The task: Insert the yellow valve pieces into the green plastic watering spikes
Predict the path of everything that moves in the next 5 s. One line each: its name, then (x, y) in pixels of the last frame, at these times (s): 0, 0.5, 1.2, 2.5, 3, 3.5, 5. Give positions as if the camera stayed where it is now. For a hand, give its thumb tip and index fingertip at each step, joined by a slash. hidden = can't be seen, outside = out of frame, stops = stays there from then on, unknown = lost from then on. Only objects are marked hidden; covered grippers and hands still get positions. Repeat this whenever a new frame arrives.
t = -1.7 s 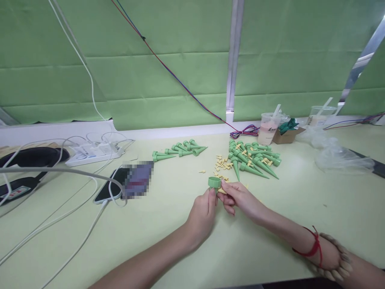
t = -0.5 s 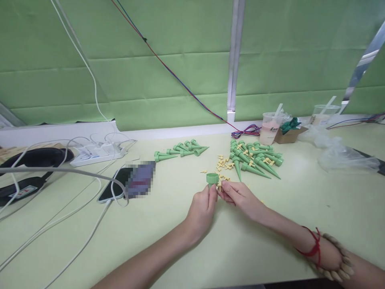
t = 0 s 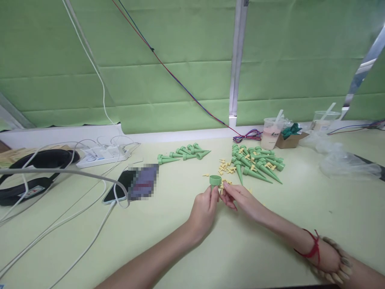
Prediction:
green plastic watering spike: (215, 183) (200, 185) (208, 184) (210, 180) (211, 181) stops
yellow valve body: (221, 189) (205, 177) (214, 181) (217, 183) stops
small yellow valve pin: hidden (219, 199) (220, 181) (222, 182) stops
left hand: (216, 187)/(218, 201) (196, 175)/(208, 191) (209, 178)/(211, 197) (209, 181)/(211, 201) (213, 183)/(212, 201) stops
right hand: (224, 183)/(227, 204) (221, 199)/(219, 201) (225, 183)/(220, 179) (223, 185)/(222, 183) (223, 185)/(223, 190) (225, 184)/(232, 198) (224, 185)/(225, 193)

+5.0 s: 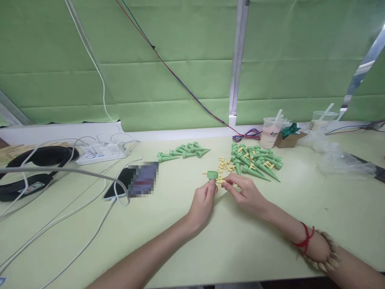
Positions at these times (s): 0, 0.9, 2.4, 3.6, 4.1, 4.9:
green plastic watering spike: (212, 178) (212, 184) (215, 181) (216, 179) (239, 175) (240, 168)
left hand: (213, 180)/(213, 196) (213, 177)/(215, 195) (216, 185)/(211, 195) (215, 181)/(219, 200) (210, 177)/(213, 184) (199, 156)/(201, 152)
right hand: (223, 182)/(224, 190) (222, 184)/(226, 191) (223, 179)/(233, 193) (218, 193)/(218, 189) (236, 167)/(239, 172) (241, 173)/(240, 168)

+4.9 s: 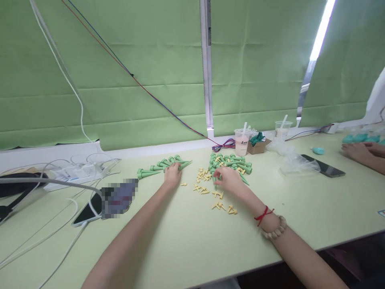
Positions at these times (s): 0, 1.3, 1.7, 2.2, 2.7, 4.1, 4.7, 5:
green plastic watering spike: hidden (178, 173) (179, 201) (183, 212) (185, 209) (189, 203) (187, 206) (185, 204)
yellow valve body: hidden hidden hidden hidden (209, 184) (194, 192) (194, 198) (196, 200)
left hand: (180, 170)/(181, 167) (172, 167)/(178, 172) (177, 181)/(180, 195) (185, 194)/(186, 204) (185, 194)/(195, 195) (192, 204)/(190, 187) (193, 209)/(191, 187) (190, 210)/(192, 191)
right hand: (216, 183)/(215, 178) (205, 184)/(208, 188) (212, 181)/(208, 179) (214, 179)/(212, 178) (210, 184)/(208, 186) (196, 189)/(196, 189) (196, 198)/(194, 197) (195, 201)/(195, 200)

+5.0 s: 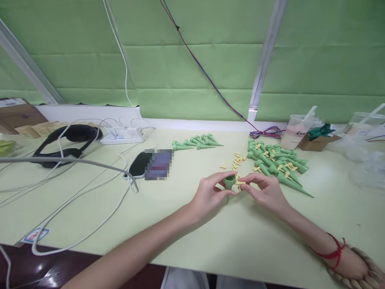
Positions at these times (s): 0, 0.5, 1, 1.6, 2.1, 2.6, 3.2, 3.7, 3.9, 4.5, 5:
green plastic watering spike: (229, 185) (232, 187) (233, 192) (230, 186) (233, 196) (234, 195) (234, 192) (236, 194) (235, 191) (235, 183) (233, 189)
left hand: (236, 193)/(238, 173) (242, 188)/(234, 169) (243, 196)/(236, 171) (235, 177)/(238, 179) (243, 190)/(243, 188) (245, 195)/(239, 178) (244, 183)/(242, 177) (248, 197)/(243, 179) (245, 189)/(240, 174) (241, 194)/(240, 174) (240, 183)/(241, 178)
right hand: (241, 184)/(238, 183) (243, 183)/(239, 182) (240, 186)/(249, 200) (241, 184)/(236, 178) (244, 188)/(240, 188) (241, 186)/(246, 202) (243, 192)/(245, 191) (245, 182)/(254, 202) (244, 187)/(251, 195) (240, 178)/(252, 196) (244, 185)/(239, 183)

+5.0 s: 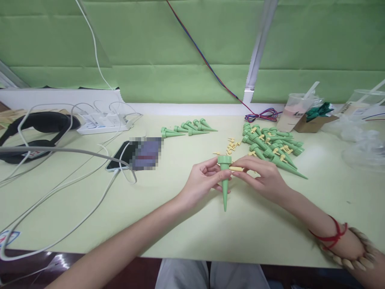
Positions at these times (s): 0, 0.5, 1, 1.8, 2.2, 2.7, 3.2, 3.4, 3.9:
yellow valve body: (236, 169) (238, 174) (235, 168) (237, 175) (239, 175) (235, 173) (235, 171) (234, 174) (232, 177)
left hand: (232, 170)/(233, 165) (235, 181)/(233, 161) (233, 172)/(230, 160) (235, 180)/(233, 159) (236, 178)/(234, 159) (234, 178)/(229, 156) (232, 175)/(231, 158) (234, 176)/(233, 161) (233, 183)/(231, 166)
right hand: (236, 172)/(232, 170) (233, 175)/(237, 187) (235, 174)/(237, 171) (234, 164)/(243, 186) (239, 174)/(237, 179) (232, 170)/(240, 191) (237, 179)/(234, 171) (238, 176)/(235, 175) (234, 173)/(240, 190)

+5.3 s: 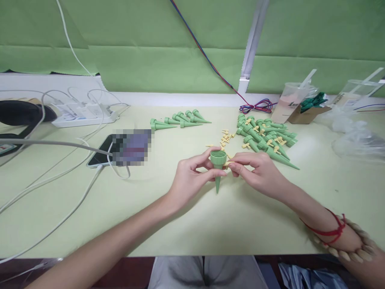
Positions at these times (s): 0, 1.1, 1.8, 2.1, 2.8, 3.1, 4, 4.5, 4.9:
green plastic watering spike: (218, 167) (209, 161) (208, 157) (209, 158) (209, 161) (210, 162) (213, 162) (212, 159) (214, 163)
yellow valve body: (227, 165) (219, 153) (215, 150) (215, 150) (217, 153) (219, 154) (222, 158) stops
small yellow valve pin: hidden hidden hidden (240, 153) (224, 155) (225, 155) (227, 157) stops
left hand: (227, 173)/(222, 151) (216, 156)/(214, 155) (213, 152)/(212, 150) (214, 152)/(213, 152) (215, 153)/(214, 152) (215, 154)/(215, 154) (220, 162)/(216, 145) (219, 161)/(214, 143) (223, 165)/(217, 146)
right hand: (228, 164)/(230, 177) (230, 162)/(227, 156) (246, 148)/(246, 151) (241, 150)/(241, 147) (230, 155)/(225, 154) (231, 152)/(227, 151) (228, 159)/(224, 155) (227, 160)/(225, 158) (228, 154)/(236, 174)

